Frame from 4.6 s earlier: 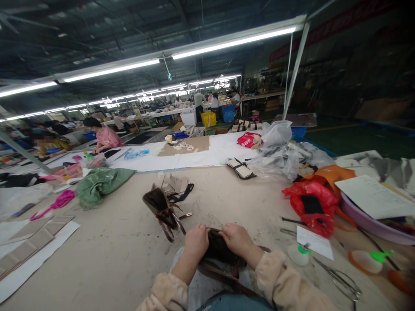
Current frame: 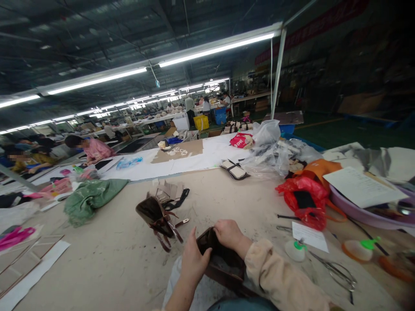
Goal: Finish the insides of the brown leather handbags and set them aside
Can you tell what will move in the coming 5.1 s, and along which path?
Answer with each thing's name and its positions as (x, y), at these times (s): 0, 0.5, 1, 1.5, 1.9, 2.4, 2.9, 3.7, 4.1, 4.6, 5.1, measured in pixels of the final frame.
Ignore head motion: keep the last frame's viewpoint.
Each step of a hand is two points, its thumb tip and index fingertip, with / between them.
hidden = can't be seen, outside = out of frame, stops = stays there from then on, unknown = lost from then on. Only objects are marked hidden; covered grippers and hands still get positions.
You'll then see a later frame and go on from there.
brown leather handbag: (222, 260) (218, 248) (226, 261) (229, 260) (230, 259) (228, 259) (225, 258) stops
left hand: (206, 248)/(195, 228) (192, 233)/(199, 213) (201, 237)/(210, 223) (213, 230)/(215, 230) (215, 225)/(214, 227) (214, 223)/(212, 227) (210, 224)/(208, 227) (209, 227)/(209, 230) (208, 231)/(207, 228) stops
right hand: (215, 229)/(217, 233) (219, 217)/(220, 220) (222, 227)/(223, 231) (225, 225)/(225, 228) (226, 224)/(227, 228) (224, 224)/(225, 228) (219, 226)/(216, 225) (214, 228)/(215, 228) (214, 229)/(216, 230) (215, 227)/(216, 228) (215, 226)/(216, 228)

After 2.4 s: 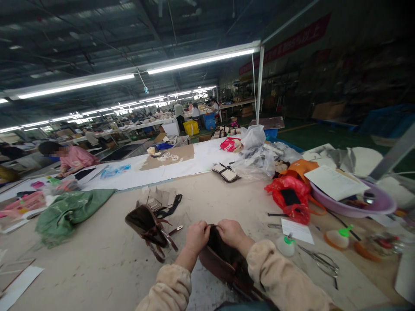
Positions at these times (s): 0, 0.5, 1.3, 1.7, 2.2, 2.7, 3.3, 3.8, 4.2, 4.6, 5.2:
left hand: (208, 227)/(207, 230) (205, 227)/(203, 231) (204, 231)/(204, 235) (204, 235)/(202, 232) (202, 237)/(204, 231) (202, 237)/(202, 234) (204, 234)/(206, 233) (203, 233)/(205, 234) (204, 232)/(205, 233) stops
right hand: (218, 226)/(220, 230) (214, 229)/(211, 229) (209, 231)/(210, 231) (210, 232)/(212, 233) (210, 230)/(211, 231) stops

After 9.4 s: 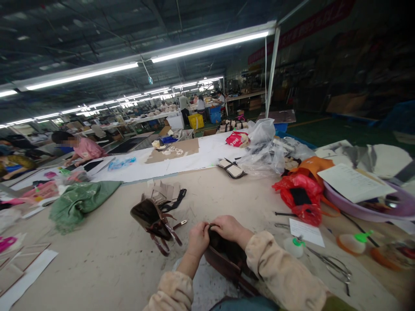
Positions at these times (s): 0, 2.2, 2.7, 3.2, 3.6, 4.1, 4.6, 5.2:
brown leather handbag: (228, 259) (216, 278) (215, 282) (211, 276) stops
left hand: (207, 227)/(210, 228) (203, 254)/(207, 238) (211, 252)/(214, 245) (208, 246)/(210, 240) (207, 245)/(209, 242) (207, 244)/(210, 242) (208, 242)/(210, 242) (207, 242)/(209, 237)
right hand: (213, 228)/(213, 228) (222, 236)/(225, 237) (224, 238)/(226, 238) (219, 234)/(222, 234) (222, 244)/(219, 233) (211, 246)/(208, 239) (211, 240)/(208, 239) (209, 238)/(209, 237)

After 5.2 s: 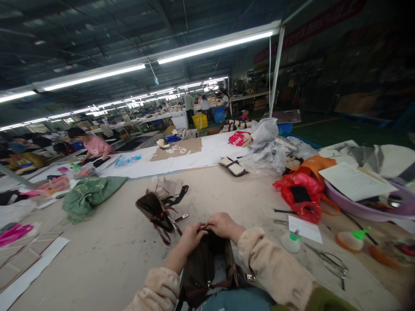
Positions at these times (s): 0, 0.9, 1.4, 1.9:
left hand: (206, 231)/(207, 227) (205, 225)/(207, 229) stops
right hand: (208, 228)/(208, 228) (212, 223)/(209, 224) (212, 221)/(212, 223) (216, 225)/(210, 217)

